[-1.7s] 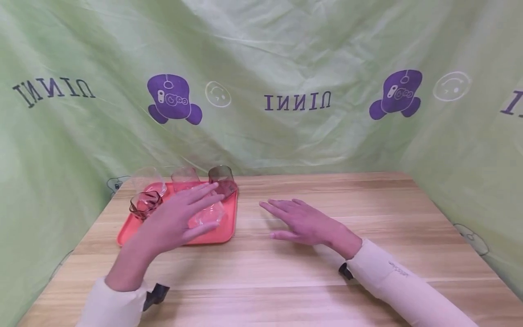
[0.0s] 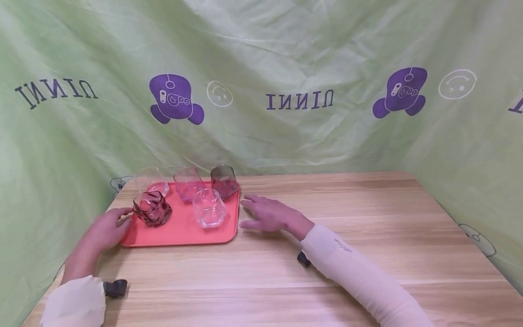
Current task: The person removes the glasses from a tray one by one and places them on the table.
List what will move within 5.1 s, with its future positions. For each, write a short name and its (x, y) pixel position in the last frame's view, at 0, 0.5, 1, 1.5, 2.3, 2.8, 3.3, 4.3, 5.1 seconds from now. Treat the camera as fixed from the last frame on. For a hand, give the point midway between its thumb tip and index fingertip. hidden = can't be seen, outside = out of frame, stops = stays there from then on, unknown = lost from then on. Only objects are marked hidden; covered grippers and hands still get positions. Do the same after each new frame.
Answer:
red plastic tray: (181, 214) (181, 214) (183, 215) (182, 215) (203, 213) (221, 211) (235, 209) (243, 208) (243, 208)
clear faceted glass: (209, 209) (209, 209) (210, 209) (210, 209) (232, 208) (248, 206) (263, 204) (272, 203) (272, 204)
smoky gray faceted glass: (224, 182) (224, 182) (224, 182) (224, 181) (243, 180) (259, 179) (272, 178) (279, 177) (279, 176)
pink faceted glass: (189, 184) (189, 184) (189, 184) (190, 184) (208, 184) (224, 182) (237, 181) (245, 180) (245, 180)
dark twisted-pattern glass: (152, 208) (152, 208) (153, 208) (153, 209) (174, 206) (191, 204) (205, 202) (214, 202) (214, 202)
clear glass tumbler: (151, 182) (151, 182) (152, 182) (153, 182) (171, 181) (188, 179) (201, 177) (208, 177) (208, 176)
left hand: (129, 216) (130, 219) (129, 220) (129, 221) (154, 218) (172, 214) (185, 213) (196, 216) (198, 222)
right hand: (239, 214) (234, 216) (232, 217) (233, 217) (253, 215) (270, 213) (284, 212) (290, 207) (276, 202)

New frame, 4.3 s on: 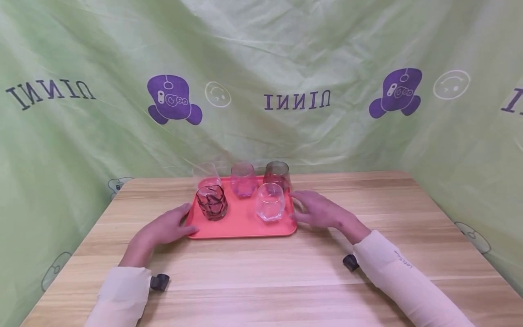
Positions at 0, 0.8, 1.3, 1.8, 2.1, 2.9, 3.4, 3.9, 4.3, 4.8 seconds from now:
clear faceted glass: (270, 203) (270, 203) (271, 202) (271, 202) (271, 202) (274, 204) (285, 196) (315, 189) (340, 182) (359, 181)
right hand: (289, 206) (274, 202) (271, 199) (269, 198) (268, 200) (271, 201) (283, 193) (313, 186) (340, 177) (361, 173)

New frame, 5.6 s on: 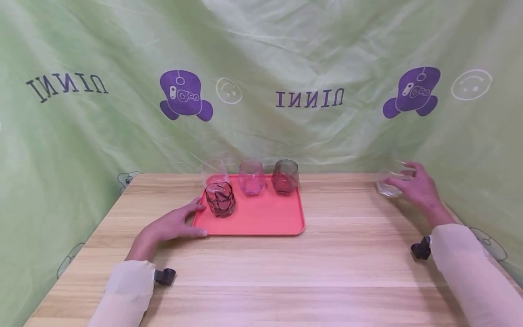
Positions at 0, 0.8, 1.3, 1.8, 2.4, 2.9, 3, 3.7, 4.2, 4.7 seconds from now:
right hand: (398, 170) (404, 172) (404, 173) (402, 161) (361, 155) (319, 168) (313, 169) (291, 171) (285, 171) (284, 171)

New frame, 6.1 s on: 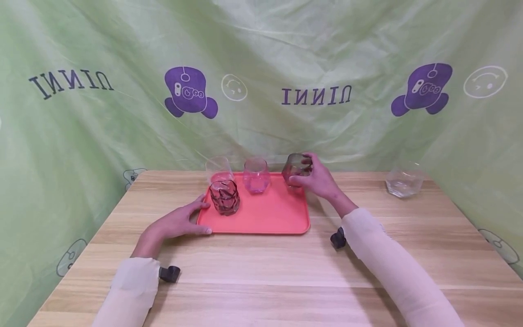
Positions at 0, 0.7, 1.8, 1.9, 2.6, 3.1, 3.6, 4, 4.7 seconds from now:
smoky gray faceted glass: (297, 171) (324, 171) (362, 176) (364, 177) (370, 181) stops
right hand: (297, 166) (324, 167) (366, 170) (367, 171) (374, 174) (374, 174) (375, 174) (375, 172) (359, 163)

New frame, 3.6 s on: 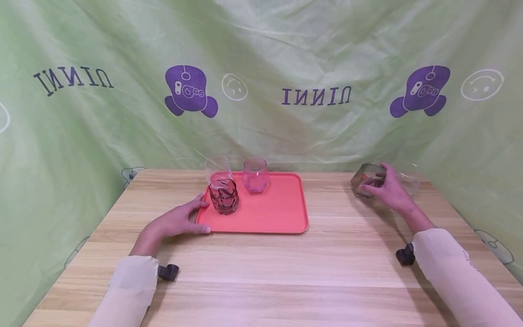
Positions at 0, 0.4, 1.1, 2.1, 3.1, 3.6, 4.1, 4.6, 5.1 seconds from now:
right hand: (373, 174) (373, 172) (358, 163) (299, 167) (264, 170) (258, 171) stops

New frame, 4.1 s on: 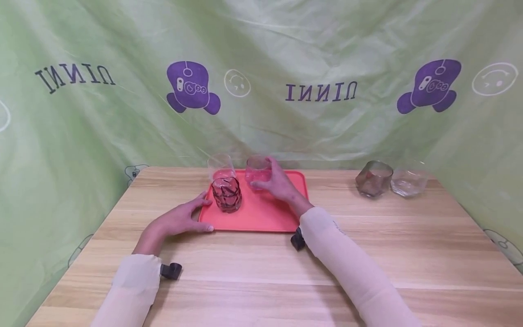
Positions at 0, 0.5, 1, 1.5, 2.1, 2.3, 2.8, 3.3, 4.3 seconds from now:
pink faceted glass: (258, 174) (258, 173) (258, 173) (261, 173) (282, 172) (289, 173) (303, 173) (319, 175) (331, 176)
right hand: (259, 169) (258, 169) (258, 169) (262, 169) (283, 168) (290, 169) (305, 169) (320, 170) (334, 172)

